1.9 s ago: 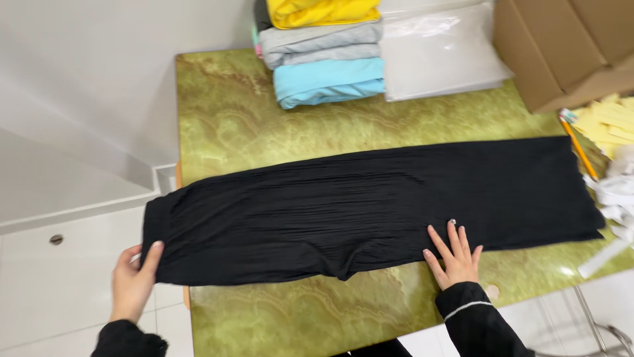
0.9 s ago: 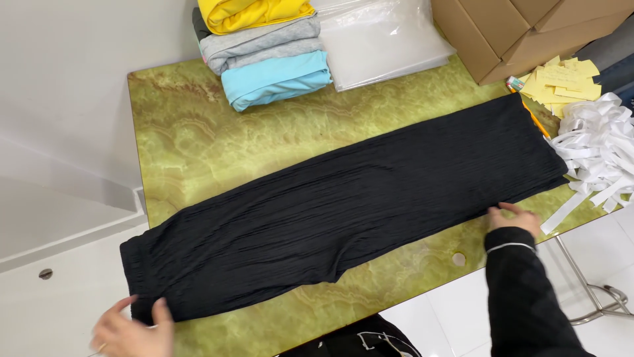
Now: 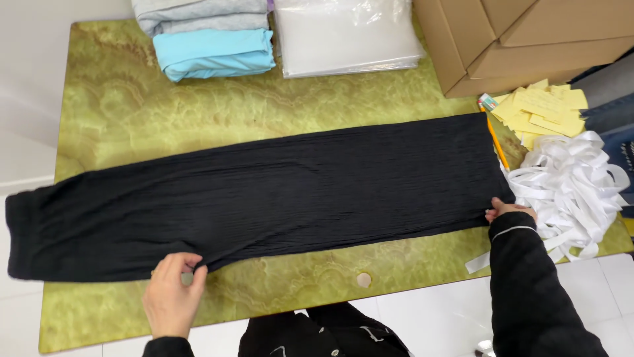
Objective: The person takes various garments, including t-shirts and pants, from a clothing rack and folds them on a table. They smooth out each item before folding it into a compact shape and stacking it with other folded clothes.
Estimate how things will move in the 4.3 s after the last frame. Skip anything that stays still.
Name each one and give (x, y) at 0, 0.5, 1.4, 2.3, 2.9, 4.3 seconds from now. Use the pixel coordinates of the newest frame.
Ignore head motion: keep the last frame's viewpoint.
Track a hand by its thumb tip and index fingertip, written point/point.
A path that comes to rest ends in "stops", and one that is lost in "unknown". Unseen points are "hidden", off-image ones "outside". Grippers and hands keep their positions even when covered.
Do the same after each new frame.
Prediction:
black pleated pants: (267, 198) (275, 201) (302, 208) (204, 215) (211, 210) (259, 204)
left hand: (200, 271)/(198, 263) (235, 273)/(221, 261) (39, 281)/(16, 304) (62, 251)/(58, 223) (89, 242)/(68, 230) (142, 291)/(150, 285)
right hand: (493, 197)/(509, 205) (511, 202)/(534, 202) (199, 226)/(204, 196) (51, 212)/(96, 206) (102, 206)/(108, 193) (125, 234)/(140, 199)

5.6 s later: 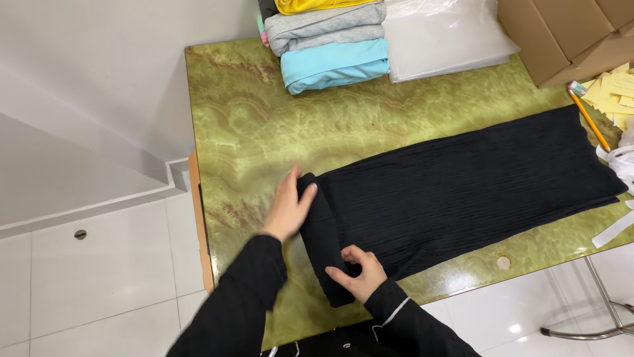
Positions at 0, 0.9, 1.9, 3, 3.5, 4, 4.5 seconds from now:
black pleated pants: (451, 196) (455, 195) (470, 190) (481, 184) (493, 178) (510, 167) (519, 175)
left hand: (314, 186)/(296, 163) (301, 212)/(346, 208) (338, 218)/(381, 202) (373, 196)/(415, 185) (435, 173)/(436, 172) (425, 174)/(470, 173) (478, 173)/(499, 166)
right hand: (329, 272)/(340, 261) (356, 254)/(358, 240) (389, 240)/(395, 230) (429, 235)/(427, 228) (450, 238)/(453, 210) (473, 219)/(484, 205) (485, 211)/(494, 211)

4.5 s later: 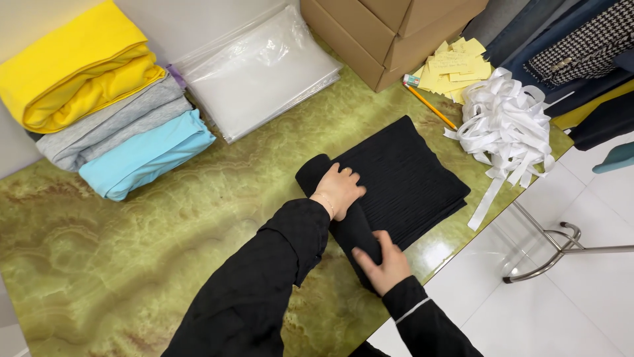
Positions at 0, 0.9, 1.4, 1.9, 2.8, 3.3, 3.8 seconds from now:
black pleated pants: (376, 198) (344, 246) (343, 233) (346, 243) (275, 260) (173, 293) (99, 127)
left hand: (341, 210)/(360, 193) (302, 264)/(316, 261) (314, 238)/(323, 215) (315, 248)/(338, 236) (219, 259)/(224, 261) (47, 313)/(55, 299) (26, 161)/(45, 156)
right hand: (355, 251)/(369, 243) (340, 304)/(348, 255) (357, 245)/(364, 216) (345, 273)/(351, 229) (284, 250)/(282, 240) (223, 267)/(211, 265) (179, 86)/(133, 101)

